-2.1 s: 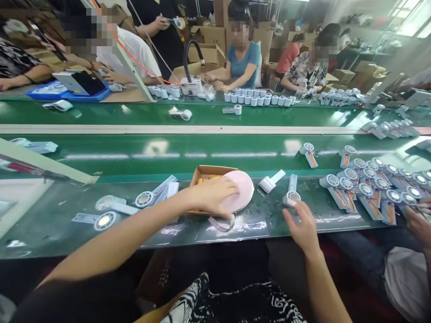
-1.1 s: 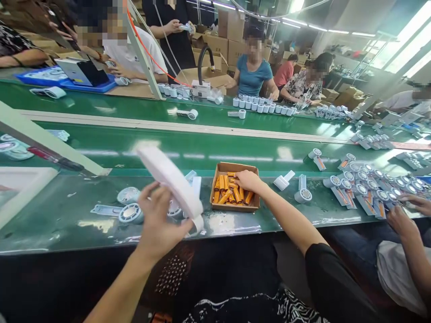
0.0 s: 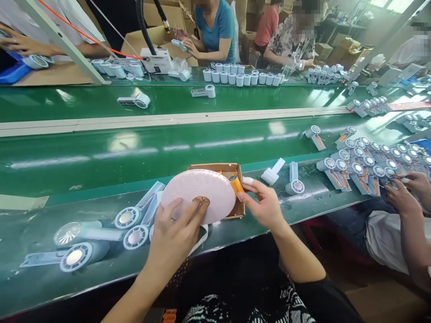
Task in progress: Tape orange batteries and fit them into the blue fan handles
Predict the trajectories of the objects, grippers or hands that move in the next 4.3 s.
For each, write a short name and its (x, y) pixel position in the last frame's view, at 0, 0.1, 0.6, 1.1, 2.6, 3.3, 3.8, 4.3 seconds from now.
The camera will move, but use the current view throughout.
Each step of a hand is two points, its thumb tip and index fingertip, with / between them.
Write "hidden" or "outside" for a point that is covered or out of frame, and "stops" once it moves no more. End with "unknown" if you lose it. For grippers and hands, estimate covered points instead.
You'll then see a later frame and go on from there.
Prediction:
white foam tape roll: (199, 196) (200, 196) (216, 217) (221, 195) (221, 195) (193, 183) (144, 181) (151, 190)
blue handheld fan: (272, 172) (272, 172) (272, 172) hidden hidden (270, 141) stops
orange battery: (237, 188) (239, 185) (335, 154) (302, 205) hidden (274, 147) stops
left hand: (193, 220)/(211, 201) (191, 221)/(213, 203) (213, 242)/(227, 220) unknown
right hand: (237, 194)/(237, 179) (239, 199)/(235, 180) (344, 168)/(342, 155) (326, 207)/(335, 204) (265, 174)/(265, 173) (223, 209)/(218, 203) (195, 222)/(197, 211) (209, 193)/(203, 189)

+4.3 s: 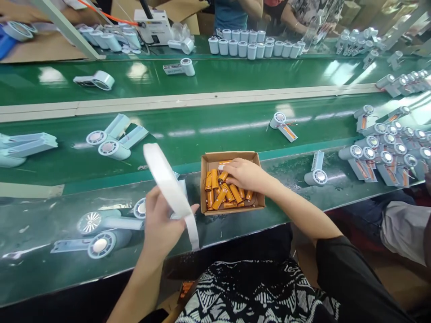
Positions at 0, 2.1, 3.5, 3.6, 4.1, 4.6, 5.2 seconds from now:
white foam tape roll: (167, 182) (247, 187) (264, 188) stops
blue handheld fan: (317, 170) hidden (317, 161) (323, 172) (309, 182) (299, 175) (296, 179)
orange battery: hidden (322, 165) (371, 215) (377, 219) (332, 178) (330, 174) (315, 186)
left hand: (192, 204)/(182, 187) (235, 206)/(255, 191) (329, 189)/(320, 179) (312, 181)/(313, 178) (305, 181)/(306, 181) (300, 171)/(301, 170) (302, 173)/(304, 173)
right hand: (226, 184)/(218, 180) (335, 171)/(342, 163) (392, 220)/(396, 216) (393, 224)/(398, 220) (340, 181)/(347, 174) (339, 175)/(343, 171) (312, 186)/(314, 179)

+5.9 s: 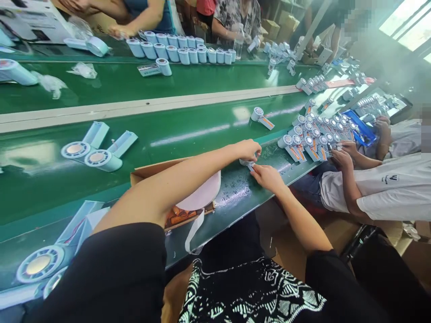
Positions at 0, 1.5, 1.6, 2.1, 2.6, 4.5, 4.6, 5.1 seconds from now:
white foam tape roll: (200, 192) hidden (81, 201) (136, 198) (169, 199) (169, 189) stops
blue handheld fan: (248, 163) (245, 111) stops
blue handheld fan: (111, 153) (111, 153) (111, 153) (111, 153) (111, 153) (185, 136) (181, 138) (183, 134)
orange battery: hidden hidden hidden hidden hidden (208, 130) (186, 119) (181, 132)
right hand: (252, 173)/(251, 171) (175, 193)/(176, 186) (177, 187)/(177, 186) (204, 174)/(207, 162) (213, 183)/(212, 173) (221, 135)/(230, 129) (205, 130)/(208, 124) (193, 135)/(191, 132)

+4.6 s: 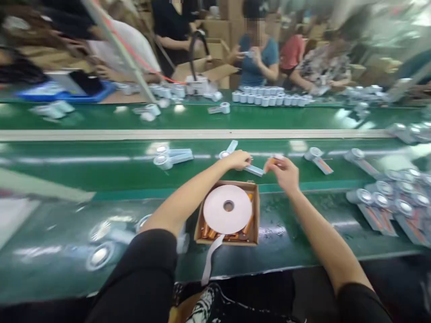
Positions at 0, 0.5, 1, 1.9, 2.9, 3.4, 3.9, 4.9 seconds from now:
white foam tape roll: (228, 208) (228, 208) (228, 208) (217, 207) (215, 205) (217, 210) stops
blue handheld fan: (250, 168) (255, 166) (249, 165) (302, 172) stops
blue handheld fan: (228, 151) (228, 151) (228, 151) (228, 151) (228, 151) (228, 151) (262, 151) (255, 168)
orange battery: (271, 164) (258, 167) (271, 170) (320, 180) stops
orange battery: hidden hidden hidden hidden (260, 201) (351, 184) (309, 208) hidden
left hand: (250, 165)/(251, 168) (255, 164)/(252, 160) (254, 190)/(255, 181) (199, 233)/(220, 208) (213, 228)/(225, 211) (218, 233)/(222, 210) (266, 163)/(259, 154) (258, 167)/(257, 164)
right hand: (272, 166)/(275, 161) (257, 165)/(256, 162) unknown

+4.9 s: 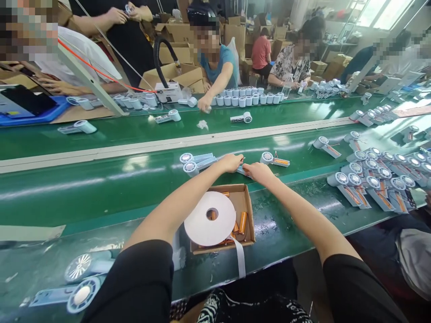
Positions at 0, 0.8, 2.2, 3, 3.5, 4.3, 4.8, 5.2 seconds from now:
white foam tape roll: (210, 218) (209, 216) (165, 208) (200, 190) (210, 208) (220, 229) (223, 224) (223, 224)
blue handheld fan: (240, 168) (245, 168) (284, 161) stops
blue handheld fan: (197, 166) (197, 166) (197, 166) (197, 166) (197, 166) (197, 166) (197, 166) (242, 166)
orange battery: hidden (253, 172) (291, 163) stops
orange battery: hidden hidden (224, 190) (255, 194) (296, 161) (302, 210) (289, 196) (276, 183)
left hand: (242, 166)/(241, 164) (206, 245)/(214, 219) (171, 224)/(162, 220) (199, 215)/(214, 200) unknown
right hand: (246, 173)/(244, 170) (259, 163)/(256, 162) (223, 199)/(217, 188) (244, 204)/(246, 185) (279, 162)/(280, 148) (297, 212)/(300, 197) (285, 202)/(287, 187) (272, 188)/(275, 173)

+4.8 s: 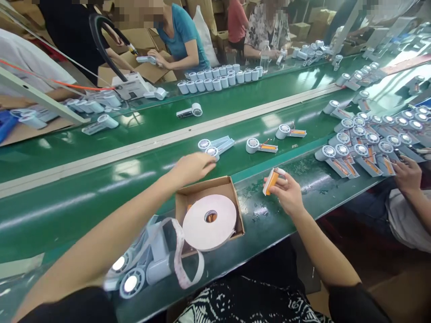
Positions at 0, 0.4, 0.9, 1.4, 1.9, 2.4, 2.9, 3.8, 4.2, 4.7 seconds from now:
white foam tape roll: (209, 221) (209, 221) (209, 221) (209, 221) (210, 222) (180, 229) (140, 240) (181, 207) (193, 213) (196, 215)
blue handheld fan: (220, 149) (225, 158) (229, 160) (232, 158) (233, 155) (253, 151) stops
orange battery: (271, 182) (258, 171) (238, 152) (240, 159) (248, 157) (260, 154) stops
orange battery: hidden hidden hidden hidden hidden hidden (220, 212) (228, 204) (314, 151) (313, 186)
left hand: (213, 167)/(215, 167) (219, 162)/(222, 162) (222, 160)/(225, 162) (229, 158)/(230, 158) (198, 229)/(214, 215) unknown
right hand: (268, 189)/(271, 171) (253, 177)/(256, 159) (237, 156)/(236, 148) (239, 162)/(237, 156) (235, 160)/(238, 161) (220, 208)/(212, 206) (221, 211)/(218, 210) (221, 215)/(222, 198) (294, 158)/(301, 142) (304, 187)/(316, 180)

